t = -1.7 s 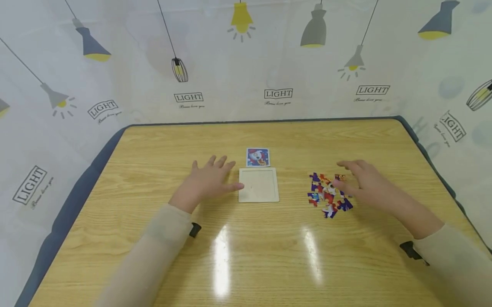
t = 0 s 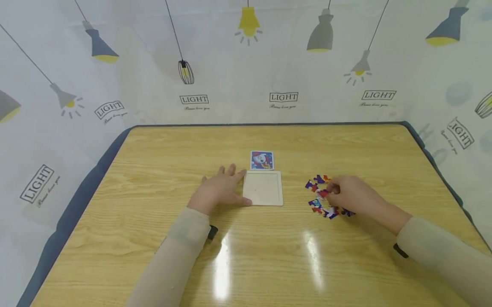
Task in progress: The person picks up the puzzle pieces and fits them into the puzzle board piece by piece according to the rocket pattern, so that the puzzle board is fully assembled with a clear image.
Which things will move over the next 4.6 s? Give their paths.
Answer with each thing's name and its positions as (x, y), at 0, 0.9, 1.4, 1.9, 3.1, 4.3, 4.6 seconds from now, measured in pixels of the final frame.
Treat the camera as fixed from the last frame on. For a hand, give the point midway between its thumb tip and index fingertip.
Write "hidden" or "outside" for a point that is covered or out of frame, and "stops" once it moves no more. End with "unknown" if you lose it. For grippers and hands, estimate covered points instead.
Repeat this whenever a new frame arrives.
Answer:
red corner puzzle piece: (323, 194) (320, 193) (320, 193) (320, 192) (268, 165) (251, 178) (251, 177)
right hand: (323, 194) (319, 194) (319, 194) (318, 193) (271, 169) (255, 179) (254, 178)

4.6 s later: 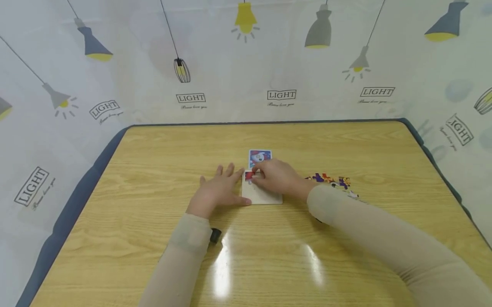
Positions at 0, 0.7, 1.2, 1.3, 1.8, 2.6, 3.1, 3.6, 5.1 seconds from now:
white, red and navy puzzle piece: (330, 213) (330, 213) (330, 213) (330, 213) (330, 213) (330, 213) (331, 213) (333, 208) (323, 184)
right hand: (253, 177) (252, 176) (275, 152) (283, 149) (322, 147) (332, 195) (327, 212) (329, 206) (319, 186)

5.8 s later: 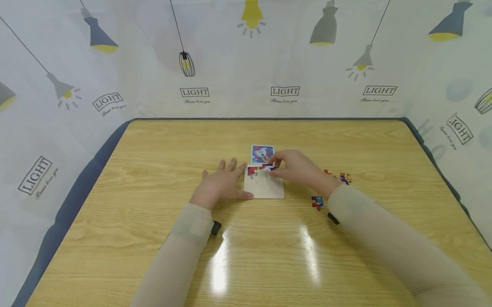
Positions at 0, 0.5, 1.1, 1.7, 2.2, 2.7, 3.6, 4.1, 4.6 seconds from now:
right hand: (268, 169) (264, 171) (263, 171) (273, 162) (308, 153) (333, 164) (342, 189) (348, 201) (346, 204)

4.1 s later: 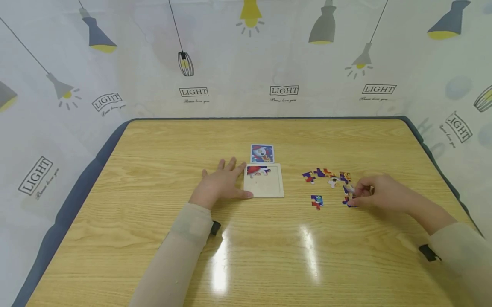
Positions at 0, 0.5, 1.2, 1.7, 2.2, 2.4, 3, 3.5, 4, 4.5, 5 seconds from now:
purple corner puzzle piece: (349, 201) (348, 203) (343, 190) (321, 176) (293, 172) (283, 170) (273, 171) stops
right hand: (347, 199) (345, 202) (338, 189) (318, 177) (293, 172) (284, 171) (274, 171) (273, 173) (273, 172) (288, 160) (312, 157)

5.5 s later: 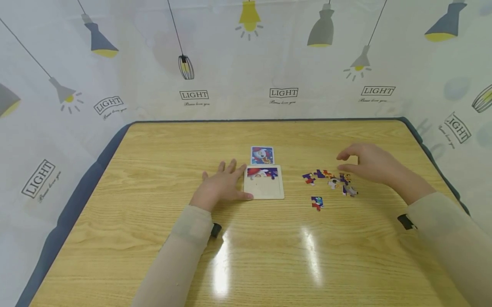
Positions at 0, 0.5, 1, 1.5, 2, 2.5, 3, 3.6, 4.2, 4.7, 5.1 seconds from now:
right hand: (334, 164) (338, 168) (338, 169) (339, 175) (335, 185) (316, 203) (323, 184) (329, 181) (342, 186) (344, 192) (338, 188)

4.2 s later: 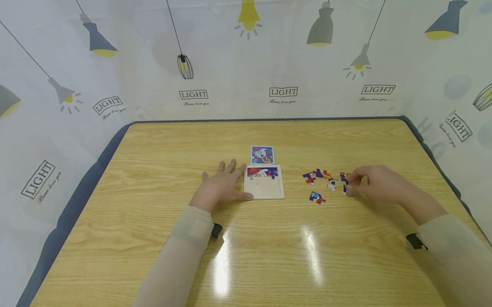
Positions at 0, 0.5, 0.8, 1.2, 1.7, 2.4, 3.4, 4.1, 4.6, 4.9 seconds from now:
white puzzle piece with purple edge: (347, 188) (349, 190) (346, 187) hidden hidden (348, 197) (345, 199) (337, 194) (277, 176) (256, 178)
right hand: (342, 185) (344, 192) (338, 187) (328, 185) (334, 185) (340, 195) (341, 200) (336, 191) (280, 172) (259, 175)

